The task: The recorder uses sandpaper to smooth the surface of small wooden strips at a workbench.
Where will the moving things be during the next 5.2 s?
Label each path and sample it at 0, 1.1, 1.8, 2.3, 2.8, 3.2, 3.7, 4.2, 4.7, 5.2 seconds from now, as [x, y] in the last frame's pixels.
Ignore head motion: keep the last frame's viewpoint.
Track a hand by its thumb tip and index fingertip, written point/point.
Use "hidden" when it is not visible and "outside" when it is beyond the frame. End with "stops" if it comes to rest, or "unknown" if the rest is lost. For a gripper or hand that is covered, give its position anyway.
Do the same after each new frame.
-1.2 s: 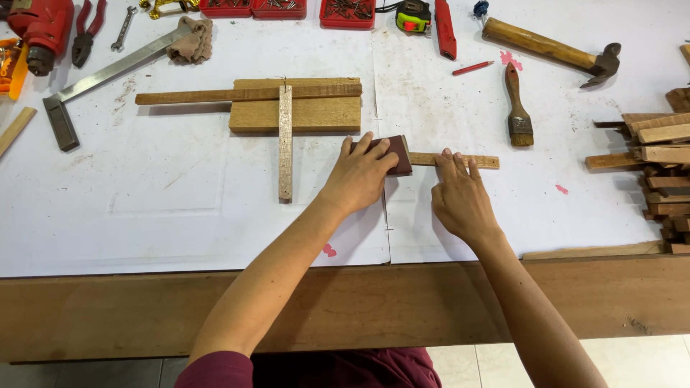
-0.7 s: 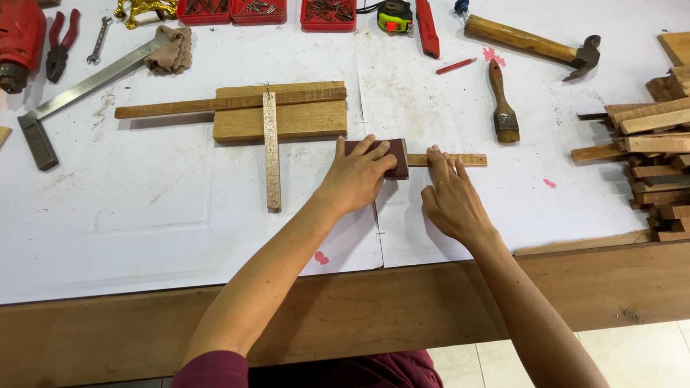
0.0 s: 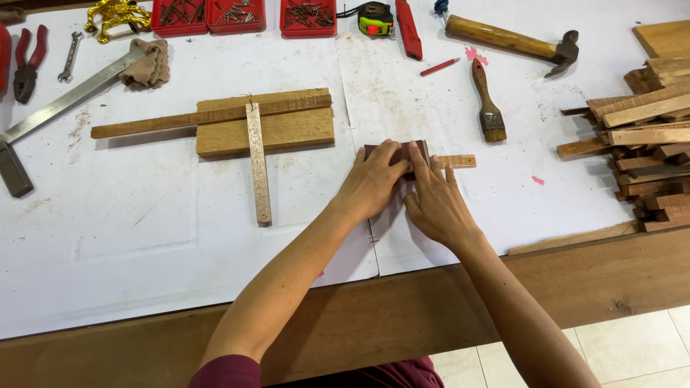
dark red folded sandpaper: [397, 160] [424, 160] [425, 159] [435, 160] [443, 160] [448, 160] [440, 158] [430, 158] [431, 158] [408, 160]
left hand: [400, 180]/[409, 164] [369, 182]/[372, 167] [386, 180]/[387, 157] [384, 176]/[384, 164] [393, 175]/[403, 151] [394, 182]/[402, 157] [393, 182]/[401, 156] [399, 180]/[398, 148] [431, 177]/[440, 154] [422, 179]/[415, 161]
right hand: [414, 193]/[417, 144] [400, 183]/[405, 153] [399, 191]/[403, 156] [411, 186]/[412, 155] [417, 182]/[421, 153] [424, 181]/[427, 153] [416, 180]/[417, 152] [409, 178]/[409, 152] [459, 184]/[471, 143] [450, 179]/[448, 150]

